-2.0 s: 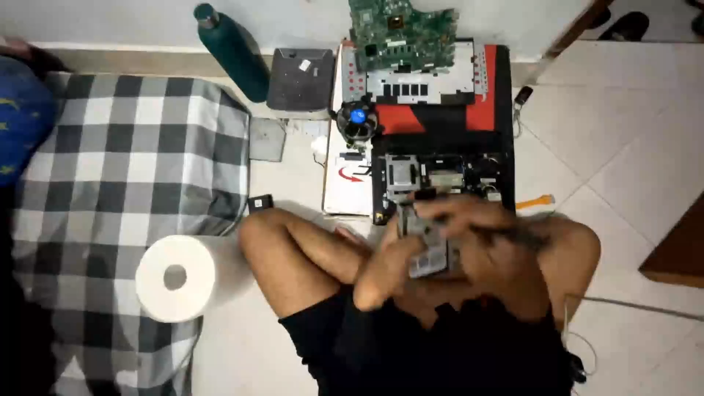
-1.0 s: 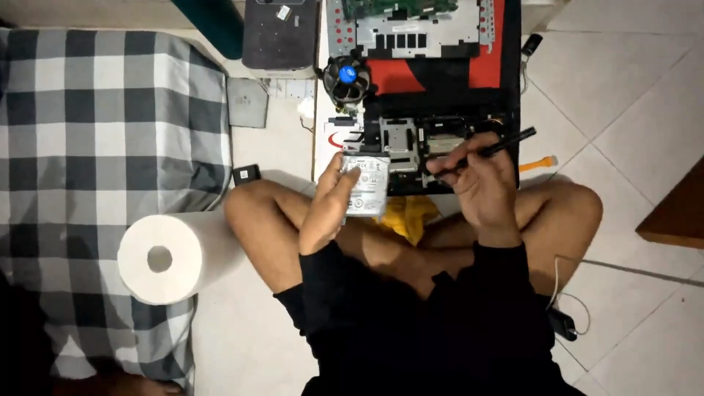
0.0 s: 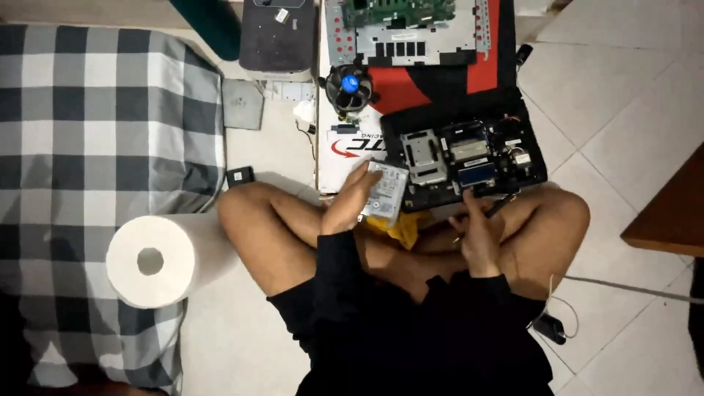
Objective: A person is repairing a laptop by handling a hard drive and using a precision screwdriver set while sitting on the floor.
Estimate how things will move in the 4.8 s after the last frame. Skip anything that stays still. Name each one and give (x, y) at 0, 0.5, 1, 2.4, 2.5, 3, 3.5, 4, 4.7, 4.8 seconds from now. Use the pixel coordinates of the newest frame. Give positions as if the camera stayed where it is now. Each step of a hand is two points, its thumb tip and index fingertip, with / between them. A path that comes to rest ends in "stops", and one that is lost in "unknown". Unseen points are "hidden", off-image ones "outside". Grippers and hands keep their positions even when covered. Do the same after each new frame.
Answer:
silver laptop hard drive: (383, 192) (373, 188) (344, 200) stops
black precision screwdriver: (486, 215) (474, 199) (469, 180) (412, 290) (413, 290) hidden hidden hidden (427, 275) (425, 280)
opened black laptop chassis: (464, 151) (460, 150) (466, 132) stops
black screwdriver bit case: (239, 177) (239, 177) (239, 177) (239, 177) (239, 177) (242, 176) (221, 176) (207, 219) (415, 306) (415, 318)
left hand: (380, 168)/(368, 160) (362, 173)/(355, 159) (330, 186)/(329, 172) (402, 282)/(404, 275) (396, 285)/(399, 283) (227, 172)/(225, 174) (240, 179)/(217, 181) (203, 185)/(202, 171) (439, 334)/(437, 294) (435, 343)/(442, 311)
right hand: (467, 193)/(474, 204) (450, 196)/(461, 194) (452, 184)/(458, 181) (413, 274)/(411, 271) (414, 276)/(410, 276) (394, 281)/(391, 282) (387, 286)/(382, 291) (396, 279)/(389, 287) (431, 256)/(435, 256) (452, 249)/(450, 251)

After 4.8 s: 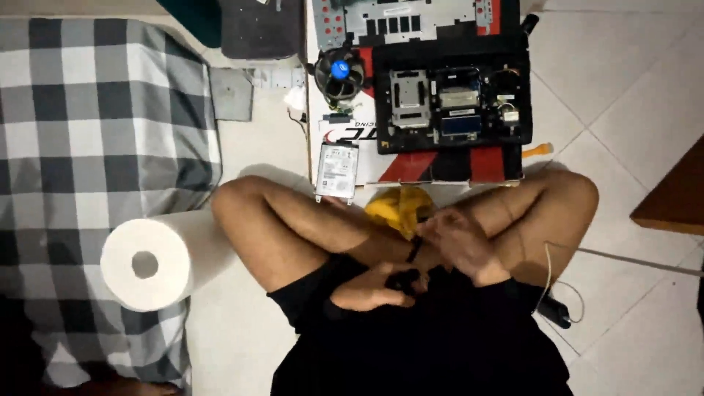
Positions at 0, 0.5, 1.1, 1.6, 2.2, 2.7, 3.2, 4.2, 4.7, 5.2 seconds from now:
black screwdriver bit case: (403, 282) (404, 277) (366, 244) (357, 224) (392, 239) (391, 251) (387, 246) (385, 248) (391, 253) (387, 246)
left hand: (420, 301)/(430, 274) (418, 297)/(429, 283) (374, 249)/(372, 217) (374, 228)/(356, 209) (408, 245)/(388, 207) (411, 267)/(388, 229) (420, 260)/(384, 232) (387, 238)/(385, 255) (392, 249)/(391, 264) (391, 247)/(391, 261)
right hand: (440, 216)/(439, 218) (408, 239)/(410, 244) (429, 239)/(430, 240) (412, 238)/(408, 241) (411, 223)/(423, 240) (389, 225)/(416, 242) (401, 217)/(425, 241) (413, 200)/(401, 212) (398, 215)/(392, 214) (424, 212)/(418, 206)

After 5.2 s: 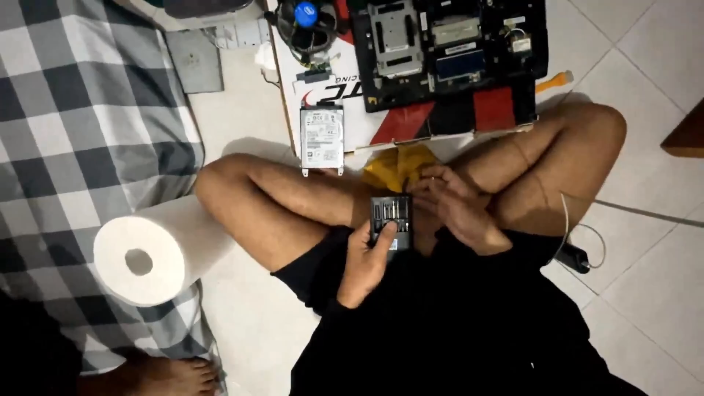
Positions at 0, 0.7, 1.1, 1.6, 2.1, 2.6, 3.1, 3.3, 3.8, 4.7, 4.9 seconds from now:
black screwdriver bit case: (391, 225) (395, 225) (396, 229) (392, 229) (396, 225) (396, 213) (391, 212) (391, 211) (391, 216) stops
left hand: (397, 224)/(399, 239) (398, 224)/(402, 238) (399, 226)/(402, 244) (398, 228)/(401, 244) (397, 227)/(400, 243) (399, 228)/(401, 238) (394, 230)/(399, 227) (393, 231)/(398, 223) (395, 237)/(397, 234) (396, 243)/(396, 243) (398, 242)/(397, 243)
right hand: (431, 179)/(423, 173) (412, 209)/(410, 209) (417, 207)/(402, 203) (411, 212)/(413, 183) (412, 200)/(412, 194) (421, 182)/(417, 171) (427, 185)/(423, 184) (419, 196)/(417, 192) (415, 204)/(414, 198) (412, 213)/(413, 206) (412, 211)/(412, 203)

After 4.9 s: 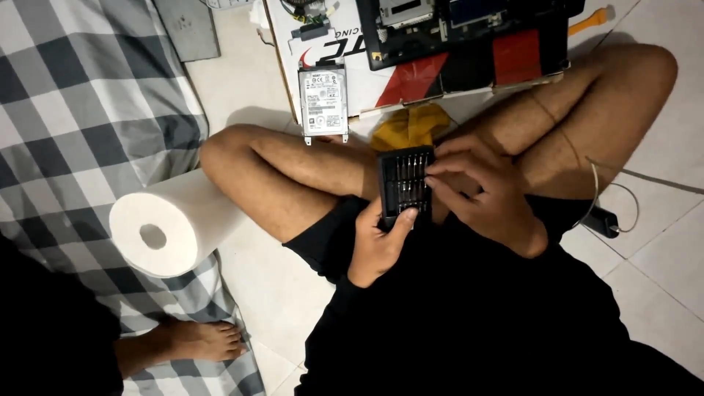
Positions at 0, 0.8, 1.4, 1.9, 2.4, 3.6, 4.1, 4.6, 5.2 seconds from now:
black screwdriver bit case: (405, 188) (409, 186) (411, 187) (408, 189) (389, 222) (392, 219) (399, 210) (401, 236) (431, 225)
left hand: (415, 211)/(413, 212) (419, 206)/(413, 219) (420, 213)/(417, 207) (416, 214)/(413, 210) (397, 224)/(398, 216) (363, 192)/(381, 185) (374, 184)/(390, 178) (383, 203)/(398, 194) (448, 203)/(442, 196)
right hand: (428, 177)/(428, 169) (412, 176)/(406, 159) (412, 180)/(414, 158) (410, 172)/(409, 157) (411, 150)/(404, 150) (391, 194)/(383, 203) (419, 148)/(400, 160) (445, 200)/(437, 184) (458, 157)/(447, 161)

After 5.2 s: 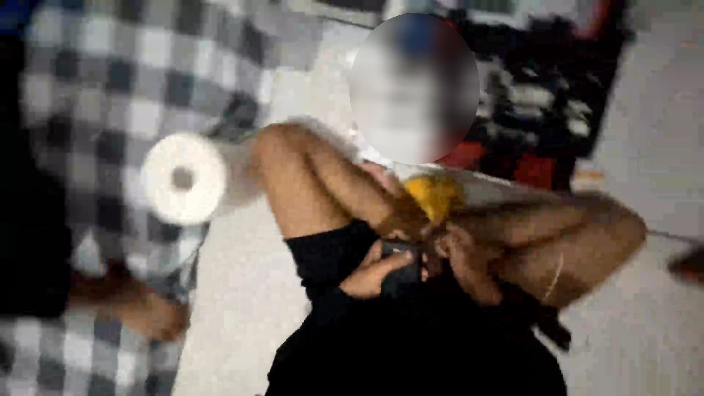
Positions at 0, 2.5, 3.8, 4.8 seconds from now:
black precision screwdriver: hidden (454, 237) (409, 229) (413, 237)
black screwdriver bit case: (400, 267) (411, 221) stops
right hand: (438, 233)/(427, 232) (467, 221)/(457, 230) (460, 247)/(445, 217) (458, 241)/(445, 231)

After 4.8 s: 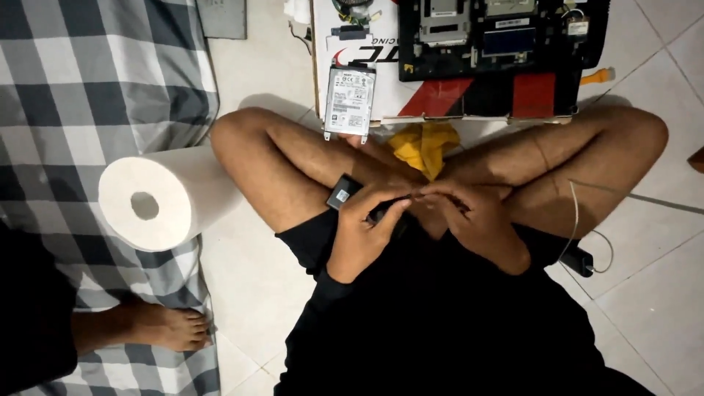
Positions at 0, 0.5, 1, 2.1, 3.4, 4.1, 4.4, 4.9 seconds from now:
silver laptop hard drive: (350, 101) (350, 101) (350, 101) (353, 114) (401, 163) (419, 182) (400, 187) (396, 179)
black precision screwdriver: (387, 207) (388, 212) (398, 214) (438, 188) (493, 145) (462, 152) (450, 161) (526, 217)
left hand: (408, 202)/(411, 189) (414, 205)/(414, 196) (397, 213)/(403, 211) (344, 127)/(327, 135) (381, 182)/(367, 172) (390, 198)/(382, 175) (394, 186)/(396, 166) (391, 204)/(392, 164)
right hand: (437, 195)/(422, 188) (442, 191)/(416, 182) (424, 213)/(420, 208) (444, 200)/(433, 199) (486, 171)/(476, 164) (465, 181)/(464, 163) (447, 191)/(454, 162) (516, 216)/(496, 200)

